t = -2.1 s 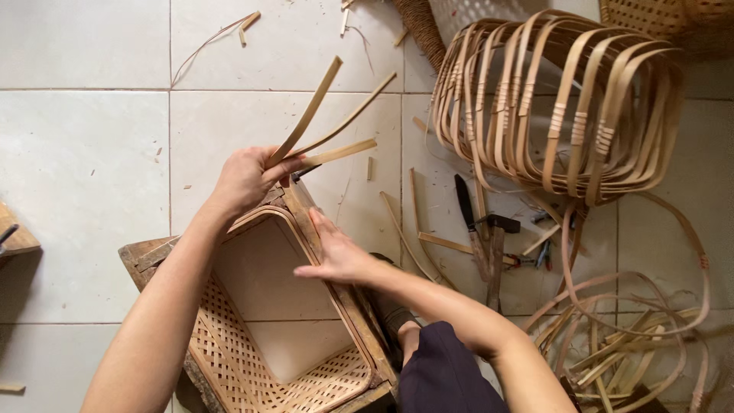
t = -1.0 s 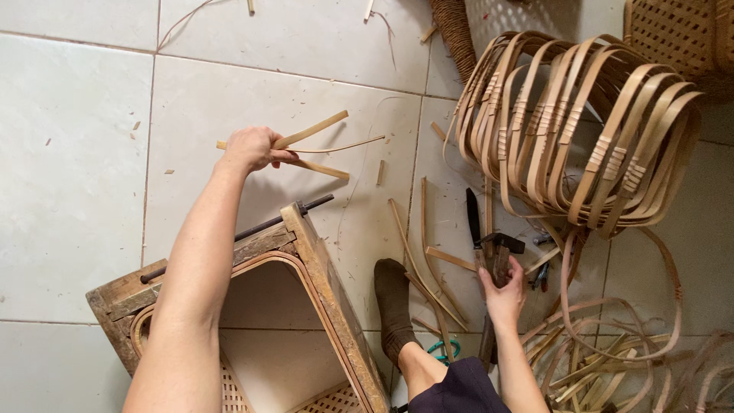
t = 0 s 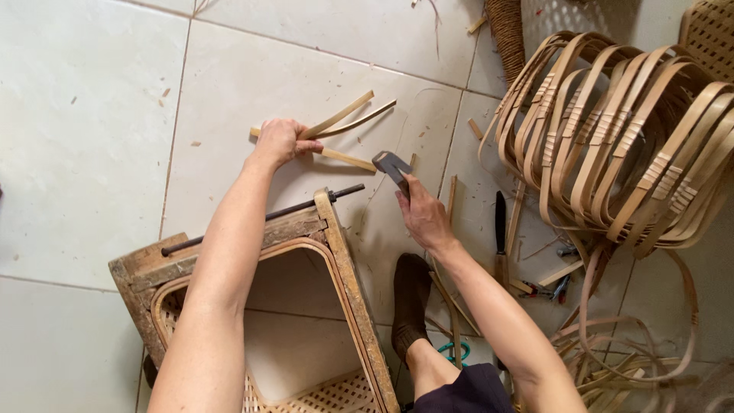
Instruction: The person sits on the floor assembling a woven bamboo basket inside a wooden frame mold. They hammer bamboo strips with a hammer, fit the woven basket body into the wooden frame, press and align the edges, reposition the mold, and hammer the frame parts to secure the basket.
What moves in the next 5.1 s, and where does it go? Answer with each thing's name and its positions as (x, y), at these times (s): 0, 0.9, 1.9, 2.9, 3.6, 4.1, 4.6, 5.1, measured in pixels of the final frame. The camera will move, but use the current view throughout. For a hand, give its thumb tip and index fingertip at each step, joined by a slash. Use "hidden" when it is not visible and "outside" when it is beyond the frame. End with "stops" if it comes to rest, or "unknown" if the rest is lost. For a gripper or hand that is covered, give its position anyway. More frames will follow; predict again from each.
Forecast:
hammer with wooden handle: (411, 193) (418, 195) (405, 194) (412, 193) (431, 201) (439, 204) (420, 198) (415, 190)
thin bamboo strip: (318, 150) (318, 150) (316, 149) (318, 148) (310, 173) stops
thin bamboo strip: (333, 132) (331, 131) (330, 132) (331, 132) (333, 165) (333, 148) (324, 151) (326, 146)
flat pale bamboo strip: (321, 126) (320, 126) (319, 125) (320, 125) (328, 135) (335, 139) (327, 141) (329, 136)
left hand: (330, 147)/(319, 141) (328, 146)/(317, 143) (328, 146)/(318, 139) (328, 146)/(318, 139) (323, 157)/(327, 155) (331, 154)/(330, 143) (322, 154)/(308, 144) (328, 151)/(312, 131)
right hand: (399, 192)/(406, 175) (404, 195)/(412, 184) (395, 193)/(403, 181) (401, 191)/(408, 180) (415, 191)/(422, 186) (424, 197)/(430, 196) (404, 196)/(411, 183) (404, 186)/(411, 176)

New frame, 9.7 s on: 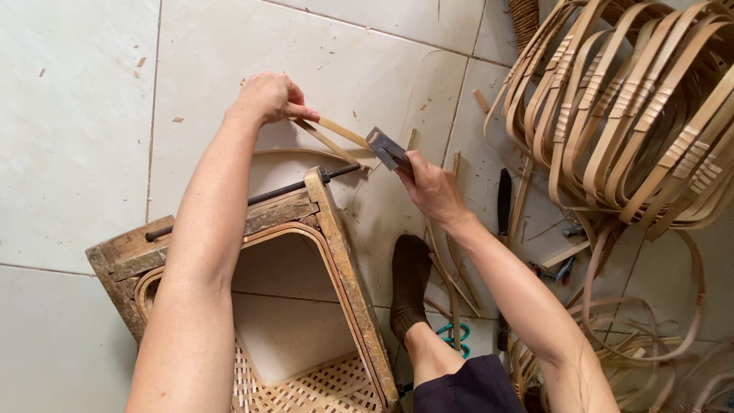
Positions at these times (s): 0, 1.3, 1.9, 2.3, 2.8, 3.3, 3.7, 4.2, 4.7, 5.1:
hammer with wooden handle: (415, 174) (421, 171) (421, 175) (433, 180) (413, 177) (418, 180) (429, 180) (437, 180) (420, 180) (417, 177)
thin bamboo strip: (311, 130) (306, 131) (306, 132) (335, 49) (377, 51) (340, 170) stops
flat pale bamboo strip: (318, 118) (318, 124) (316, 125) (313, 62) (357, 70) (333, 107) (356, 107) (324, 94) (334, 93) (331, 94)
left hand: (325, 122)/(304, 112) (323, 125)/(302, 117) (321, 125)/(301, 121) (321, 74)/(323, 71) (374, 89)/(368, 69) (336, 136)/(325, 137) (379, 166)/(374, 152) (359, 120)/(345, 112) (363, 117)/(348, 103) (362, 118)/(343, 106)
right hand: (401, 169)/(411, 161) (404, 172)/(416, 168) (408, 172)/(420, 165) (416, 169)/(420, 178) (391, 160)/(396, 152) (397, 163)/(404, 159) (410, 165)/(419, 159) (419, 168)/(424, 173) (406, 174)/(410, 155) (402, 169)/(410, 156)

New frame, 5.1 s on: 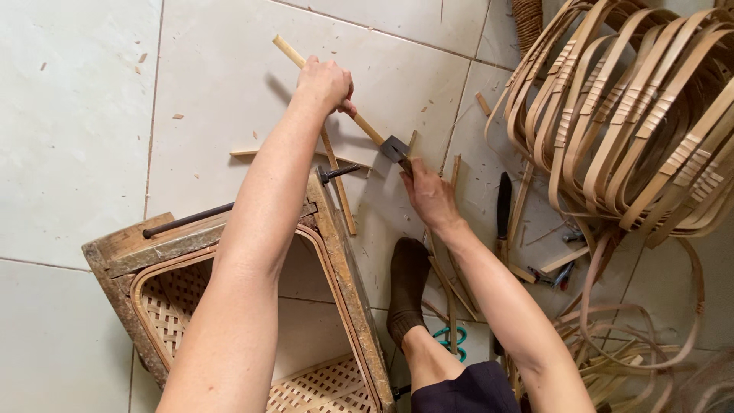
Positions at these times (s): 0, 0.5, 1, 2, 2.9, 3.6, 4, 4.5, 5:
hammer with wooden handle: (417, 179) (415, 169) (420, 170) (423, 171) (420, 169) (423, 170) (426, 170) (445, 185) (461, 192)
flat pale bamboo strip: (333, 94) (330, 96) (327, 98) (324, 105) (321, 107) (322, 107) (322, 107) (324, 105) (336, 137)
left hand: (363, 118)/(344, 106) (361, 124)/(342, 107) (360, 124)/(342, 106) (358, 124)/(340, 106) (356, 126)/(337, 110) (358, 125)/(337, 113) (358, 126)/(337, 112) (351, 122)/(337, 111) (335, 142)/(350, 135)
right hand: (402, 171)/(410, 157) (402, 170)/(413, 160) (408, 168)/(416, 152) (411, 170)/(422, 162) (407, 164)/(418, 153) (410, 167)/(419, 157) (415, 166)/(425, 157) (431, 178)/(438, 165) (396, 186)/(407, 168)

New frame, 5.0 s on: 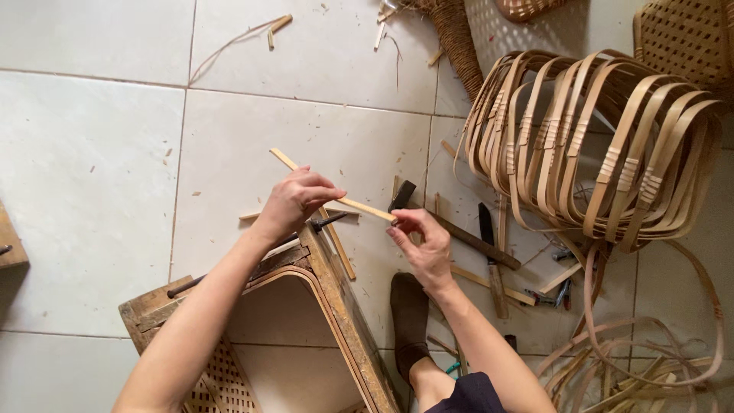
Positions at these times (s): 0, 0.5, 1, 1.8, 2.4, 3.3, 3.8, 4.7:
hammer with wooden handle: (447, 227) (447, 227) (447, 227) (447, 227) (447, 227) (411, 224) stops
flat pale bamboo strip: (330, 195) (326, 196) (336, 201) (338, 205) (315, 179) (320, 164) (319, 166) (318, 173)
left hand: (330, 199)/(342, 192) (327, 201)/(338, 193) (334, 208)/(346, 192) (331, 209)/(345, 198) (329, 178)/(329, 176) (342, 176)/(333, 169) stops
right hand: (389, 231)/(395, 213) (383, 235)/(387, 228) (402, 232)/(401, 229) (408, 237)/(401, 237) (435, 229)/(441, 208) (408, 231)/(410, 207) stops

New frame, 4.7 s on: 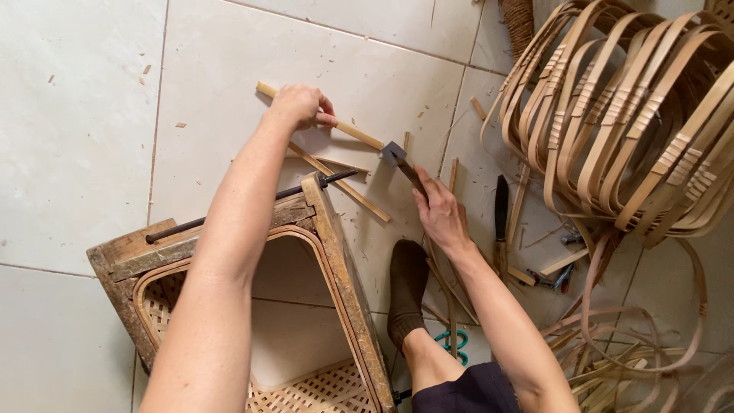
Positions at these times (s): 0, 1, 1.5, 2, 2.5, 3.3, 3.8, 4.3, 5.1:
hammer with wooden handle: (420, 186) (446, 204) stops
thin bamboo strip: (312, 158) (312, 158) (307, 159) (396, 139) (667, 318) (518, 192) stops
thin bamboo strip: (337, 180) (337, 180) (344, 184) (393, 135) (697, 365) (498, 319) stops
flat pale bamboo strip: (321, 116) (317, 114) (309, 153) (384, 115) (627, 309) (461, 317) stops
wooden frame mold with woven basket: (250, 319) (250, 319) (250, 319) (250, 319) (250, 319) (286, 266) (320, 250) (326, 247) (319, 259)
left hand: (343, 127)/(333, 117) (324, 129)/(324, 117) (321, 151)/(322, 152) (371, 115)/(385, 92) (369, 301)/(391, 266) (399, 339)/(366, 321) (430, 335)/(391, 319) (438, 341)/(389, 301) (298, 305)/(268, 300)
right hand: (415, 191)/(417, 164) (364, 178)/(362, 166) (360, 209)/(361, 188) (484, 170)/(503, 108) (606, 256)/(563, 250) (447, 229)/(443, 215) (358, 242)/(370, 221) (351, 258)/(356, 238) (350, 248)/(346, 238)

